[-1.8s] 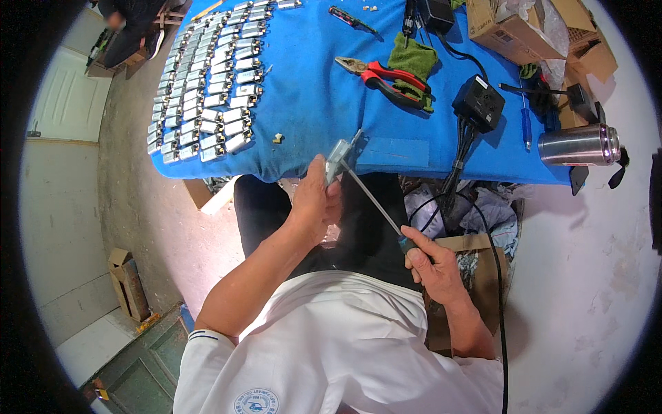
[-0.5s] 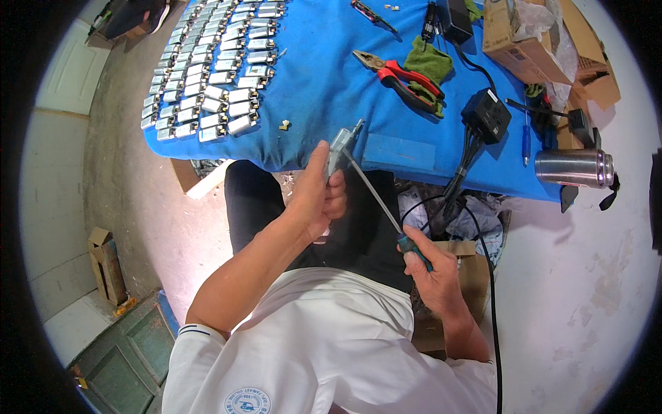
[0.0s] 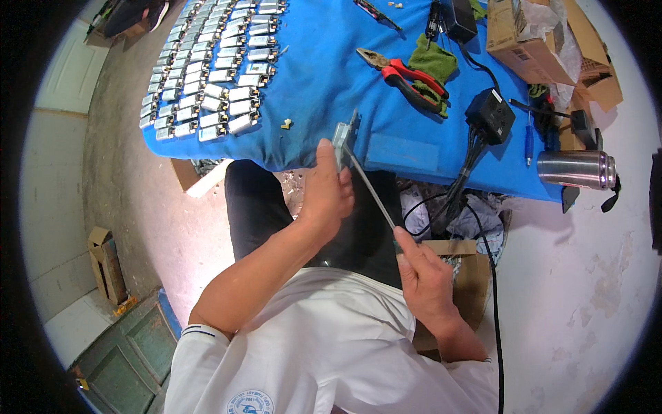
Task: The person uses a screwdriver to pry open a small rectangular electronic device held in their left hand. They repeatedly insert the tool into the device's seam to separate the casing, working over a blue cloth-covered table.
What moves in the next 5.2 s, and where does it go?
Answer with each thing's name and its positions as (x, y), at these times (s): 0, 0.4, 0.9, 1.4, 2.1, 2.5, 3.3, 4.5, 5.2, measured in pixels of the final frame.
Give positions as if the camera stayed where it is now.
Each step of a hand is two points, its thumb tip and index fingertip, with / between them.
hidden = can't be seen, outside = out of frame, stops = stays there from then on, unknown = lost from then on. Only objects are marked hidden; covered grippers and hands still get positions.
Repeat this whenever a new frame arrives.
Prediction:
teal-handled screwdriver: (386, 215) (384, 226) (387, 212) (393, 203) (409, 200) (409, 194) (409, 188) (406, 189) (412, 189)
left hand: (323, 141)/(338, 182) (324, 141)/(338, 182) (322, 137)/(337, 179) (323, 141)/(335, 177) (328, 139)/(338, 179) (323, 139)/(325, 183) stops
right hand: (400, 259)/(400, 230) (400, 266)/(390, 239) (399, 256)/(402, 223) (411, 252)/(409, 224) (440, 246)/(436, 214) (442, 241)/(436, 210) (440, 235)/(433, 203) (437, 232)/(430, 204) (445, 235)/(438, 206)

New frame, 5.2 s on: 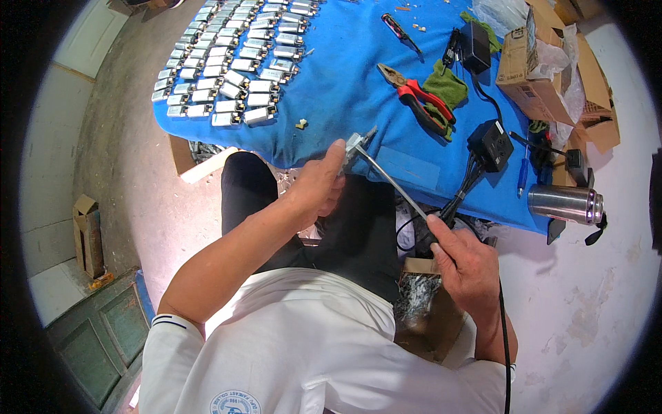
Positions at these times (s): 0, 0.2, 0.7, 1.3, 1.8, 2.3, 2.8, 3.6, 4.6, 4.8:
right hand: (438, 250)/(435, 222) (436, 247)/(433, 216) (432, 240)/(431, 212) (432, 250)/(430, 220) (444, 240)/(435, 208) (435, 238)/(433, 210) (446, 256)/(443, 223) (442, 252)/(437, 222) (453, 250)/(444, 221) (452, 254)/(442, 224)

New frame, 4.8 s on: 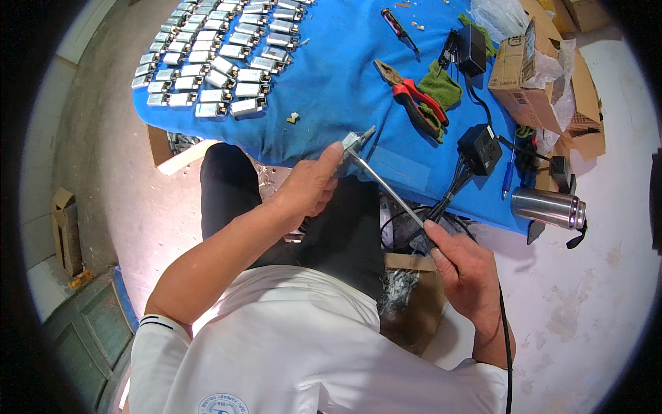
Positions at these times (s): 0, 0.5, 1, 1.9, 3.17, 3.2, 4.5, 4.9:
teal-handled screwdriver: (410, 211) (411, 212) (407, 211) (410, 208) (406, 194) (411, 194) (419, 199) (414, 199)
right hand: (441, 255)/(433, 227) (439, 258)/(435, 227) (441, 258)/(435, 226) (440, 256)/(436, 225) (436, 234)/(431, 208) (434, 233)/(430, 206) (450, 241)/(441, 213) (445, 225)/(432, 210)

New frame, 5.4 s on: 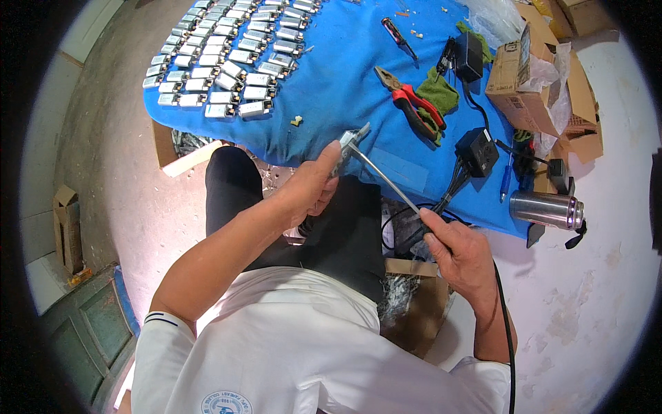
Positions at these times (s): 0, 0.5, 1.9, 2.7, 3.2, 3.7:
silver metal rectangular device: (344, 148) (336, 149) (330, 279) (331, 290) stops
teal-handled screwdriver: (408, 201) (408, 209) (376, 128) stops
left hand: (335, 142)/(317, 184) (328, 139)/(312, 182) (319, 276)/(328, 292) (310, 282)/(312, 316) (311, 279)/(315, 307) (311, 291)/(305, 307)
right hand: (430, 240)/(426, 214) (429, 237)/(421, 212) (359, 262)/(340, 260) (365, 271)/(353, 268) (350, 284)/(345, 274) (339, 298)/(356, 276)

